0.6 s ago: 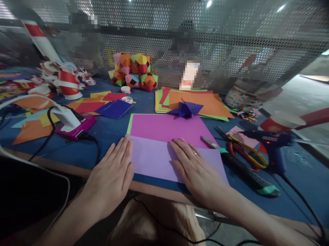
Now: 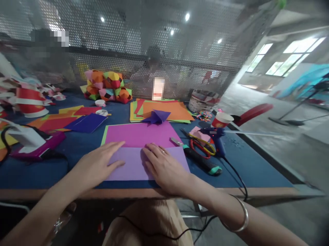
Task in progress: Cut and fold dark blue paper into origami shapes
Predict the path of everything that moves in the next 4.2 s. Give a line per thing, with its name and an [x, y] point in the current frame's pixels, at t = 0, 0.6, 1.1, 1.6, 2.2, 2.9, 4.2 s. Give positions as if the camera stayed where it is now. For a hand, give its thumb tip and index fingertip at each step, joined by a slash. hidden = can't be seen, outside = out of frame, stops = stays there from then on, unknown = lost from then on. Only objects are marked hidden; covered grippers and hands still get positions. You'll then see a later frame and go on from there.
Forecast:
folded lavender paper: [140, 164] [136, 160] [135, 145] [133, 146] [130, 152] [134, 157] [115, 168]
magenta paper sheet: [140, 139] [140, 139] [140, 139] [141, 160] [133, 168] stops
red and yellow scissors: [200, 144] [200, 144] [200, 144] [200, 144] [200, 144] [195, 142] [132, 152]
left hand: [120, 160]/[121, 144] [126, 147]/[120, 146] [126, 134]/[122, 136] [124, 136]/[121, 136] [122, 139]/[120, 140] [127, 153]/[131, 144] [119, 194]/[132, 182]
right hand: [145, 162]/[141, 152] [196, 158]/[192, 147] [177, 163]/[171, 162] [164, 165]/[162, 167] [194, 161]/[189, 149] [203, 148]/[196, 139] [116, 147]/[128, 149]

